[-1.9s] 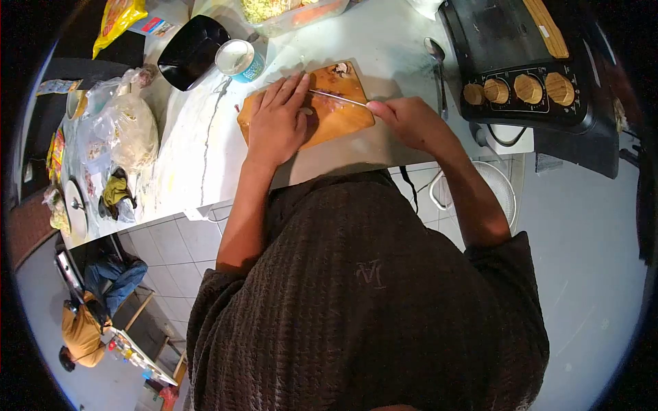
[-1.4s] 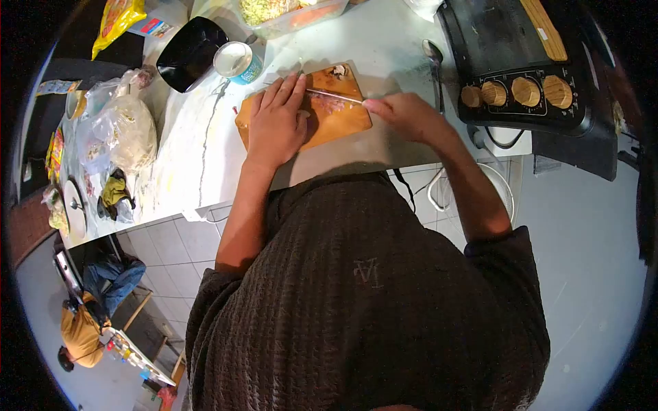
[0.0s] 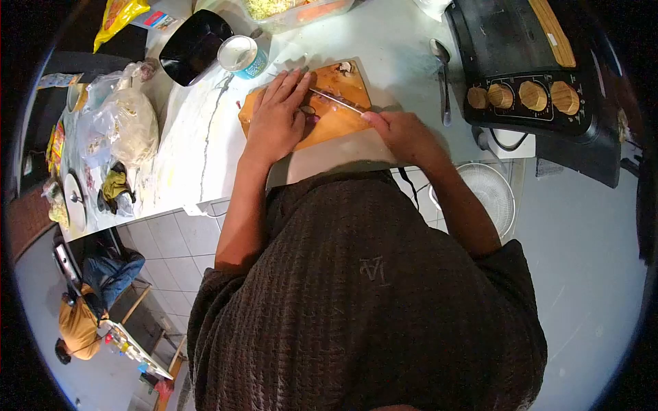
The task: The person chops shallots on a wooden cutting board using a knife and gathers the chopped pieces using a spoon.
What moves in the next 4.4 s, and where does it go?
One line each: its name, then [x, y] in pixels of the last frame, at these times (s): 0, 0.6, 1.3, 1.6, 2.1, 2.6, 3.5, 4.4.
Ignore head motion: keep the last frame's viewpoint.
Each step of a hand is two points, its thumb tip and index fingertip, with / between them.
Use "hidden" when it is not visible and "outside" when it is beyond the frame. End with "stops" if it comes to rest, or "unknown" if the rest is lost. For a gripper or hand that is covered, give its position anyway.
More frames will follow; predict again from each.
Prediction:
large steel kitchen knife: [345, 105] [348, 101] [344, 107] [340, 110] [343, 104] [348, 98] [350, 81] [349, 90]
right hand: [366, 113]/[378, 129] [370, 112]/[384, 123] [367, 117]/[379, 132] [361, 123]/[369, 136] [368, 112]/[380, 129] [370, 106]/[386, 119] [373, 83]/[397, 96] [368, 96]/[383, 111]

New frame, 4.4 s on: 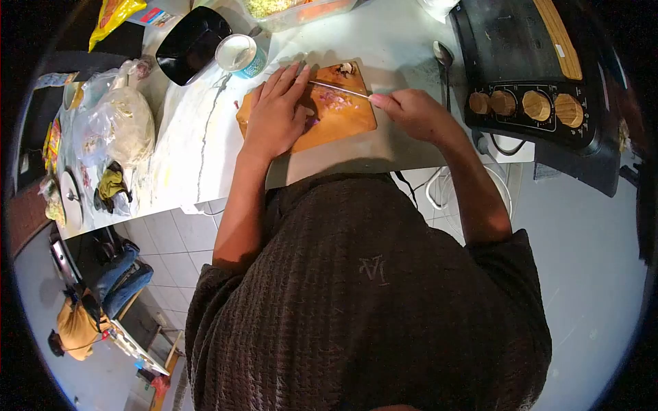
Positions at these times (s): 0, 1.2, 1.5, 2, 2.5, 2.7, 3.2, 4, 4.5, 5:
large steel kitchen knife: [350, 92] [357, 101] [397, 97] [468, 88] [499, 115] [498, 113] [413, 105] [379, 113] [377, 116] [383, 120]
metal spoon: [446, 78] [446, 78] [446, 78] [446, 78] [447, 75] [426, 82] [338, 121] [345, 135] [327, 131] [315, 127]
left hand: [295, 108]/[307, 67] [290, 91]/[287, 81] [311, 76]/[309, 91] [440, 127]/[425, 113] [450, 103]/[440, 99] [423, 91]/[419, 96] [338, 155]/[340, 160] [325, 163]/[320, 160] [313, 158]/[307, 154] [303, 156]/[296, 153]
right hand: [369, 99]/[383, 114] [382, 130]/[391, 140] [419, 124]/[404, 150] [492, 123]/[461, 150] [515, 145]/[485, 167] [515, 143]/[485, 169] [439, 122]/[419, 149] [402, 135]/[385, 158] [397, 141]/[378, 164] [400, 146]/[394, 157]

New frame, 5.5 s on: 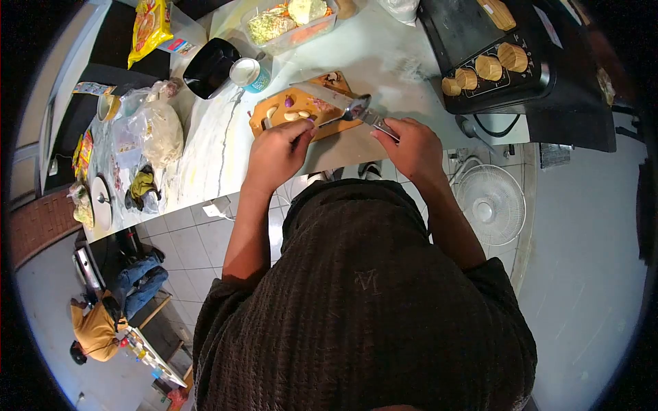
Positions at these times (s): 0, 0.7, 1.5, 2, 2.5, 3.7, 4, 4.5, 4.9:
large steel kitchen knife: [347, 106] [383, 128] [397, 130] [382, 119] [377, 127] [361, 128] [354, 125] [355, 127] [357, 115]
metal spoon: [337, 119] [308, 108] [313, 101] [292, 102] [280, 104] [284, 117] [299, 117] [301, 120] [289, 118]
left hand: [311, 132]/[310, 128] [288, 122]/[286, 119] [287, 120]/[286, 116] [273, 119]/[272, 116] [270, 114]/[265, 119] [272, 124]/[266, 129] [286, 125]/[280, 127] [285, 131]/[280, 132] [273, 131]/[273, 134]
right hand: [377, 134]/[388, 128] [412, 154]/[423, 144] [419, 157]/[431, 151] [407, 144]/[408, 151] [397, 156]/[399, 157] [380, 163]/[381, 160] [371, 162]/[374, 163] [373, 161]/[375, 153] [376, 150]/[375, 148]

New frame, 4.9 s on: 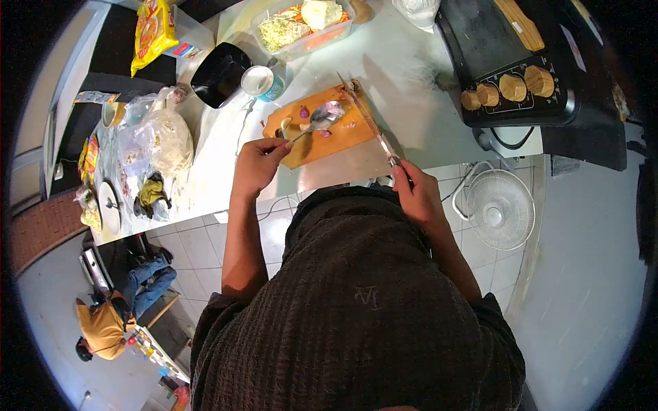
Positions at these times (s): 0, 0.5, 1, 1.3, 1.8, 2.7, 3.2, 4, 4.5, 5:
large steel kitchen knife: [376, 130] [371, 124] [374, 122] [378, 125] [378, 126] [379, 134] [378, 137] [381, 147] [387, 142] [388, 144]
metal spoon: [305, 132] [237, 104] [233, 91] [234, 93] [241, 89] [319, 122] [316, 127] [313, 116] [308, 99] [316, 117]
chopped shallot pieces: [333, 109] [258, 76] hidden hidden hidden hidden hidden hidden hidden hidden
left hand: [289, 146]/[289, 148] [222, 127]/[222, 127] [218, 104]/[222, 107] [220, 103]/[224, 104] [225, 104]/[225, 101] [304, 135]/[299, 134] [302, 140]/[299, 140] [302, 131]/[297, 130] [294, 113]/[291, 109] [296, 133]/[298, 127]
right hand: [396, 168]/[394, 165] [393, 160]/[392, 156] [395, 159]/[394, 154] [398, 161]/[397, 158] [398, 165]/[398, 160] [400, 171]/[397, 169] [400, 175]/[396, 174] [410, 189]/[403, 189] [411, 185]/[406, 181] [409, 184]/[406, 180]

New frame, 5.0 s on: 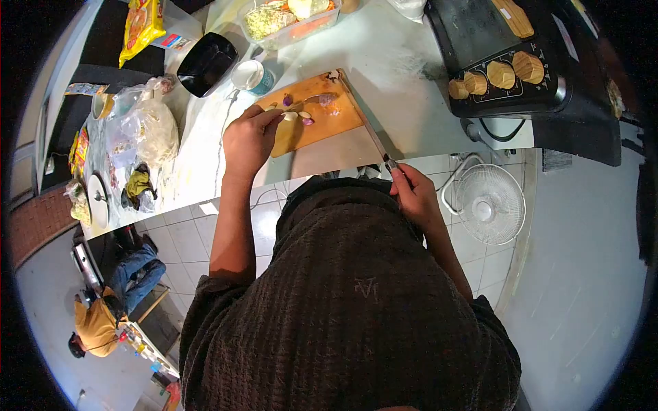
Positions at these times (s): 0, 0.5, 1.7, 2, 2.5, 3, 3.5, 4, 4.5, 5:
large steel kitchen knife: [372, 132] [366, 128] [377, 135] [375, 138] [379, 127] [362, 115] [363, 112] [320, 107] [306, 97] [306, 92]
metal spoon: [298, 104] [285, 109] [310, 140] [308, 139] [301, 130] [209, 95] [227, 82] [217, 82] [207, 86] [206, 85]
chopped shallot pieces: hidden hidden [335, 112] [333, 118] [327, 105] [233, 72] hidden hidden hidden hidden
left hand: [277, 120]/[279, 114] [270, 123]/[267, 122] [298, 153]/[290, 156] [297, 150]/[289, 152] [285, 147]/[279, 149] [200, 110]/[197, 113] [214, 96]/[217, 100] [202, 100]/[202, 103] [193, 103]/[191, 105] [193, 105]/[191, 105]
right hand: [393, 173]/[390, 169] [387, 163]/[387, 161] [404, 162]/[403, 154] [405, 165]/[403, 155] [405, 160]/[401, 152] [386, 150]/[383, 142] [387, 151]/[386, 143] [358, 138]/[359, 128] [344, 125]/[345, 107] [341, 124]/[346, 107]

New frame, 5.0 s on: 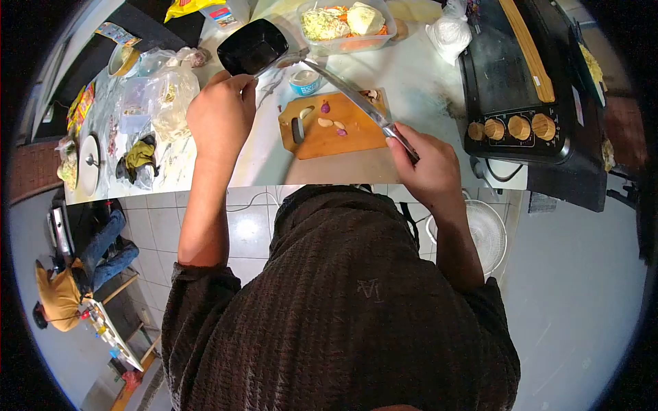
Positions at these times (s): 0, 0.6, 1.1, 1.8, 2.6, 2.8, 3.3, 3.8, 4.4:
large steel kitchen knife: [367, 106] [361, 108] [366, 102] [365, 104] [355, 98] [357, 101] [358, 89] [353, 91] [394, 135]
metal spoon: [269, 68] [270, 66] [271, 65] [273, 67] [283, 81] [269, 80] [262, 72] [262, 86] [329, 120]
left hand: [250, 83]/[247, 83] [252, 82]/[248, 81] [253, 81]/[249, 81] [250, 80]/[246, 80] [265, 98]/[261, 95] [255, 98]/[251, 96] [244, 92]/[241, 92] [249, 103]/[246, 104] [316, 129]/[309, 131]
right hand: [394, 143]/[398, 128] [389, 145]/[395, 128] [392, 140]/[398, 124] [391, 143]/[397, 124] [381, 136]/[386, 113] [381, 137]/[386, 116] [389, 123]/[379, 128] [382, 123]/[371, 128] [409, 166]/[406, 164]

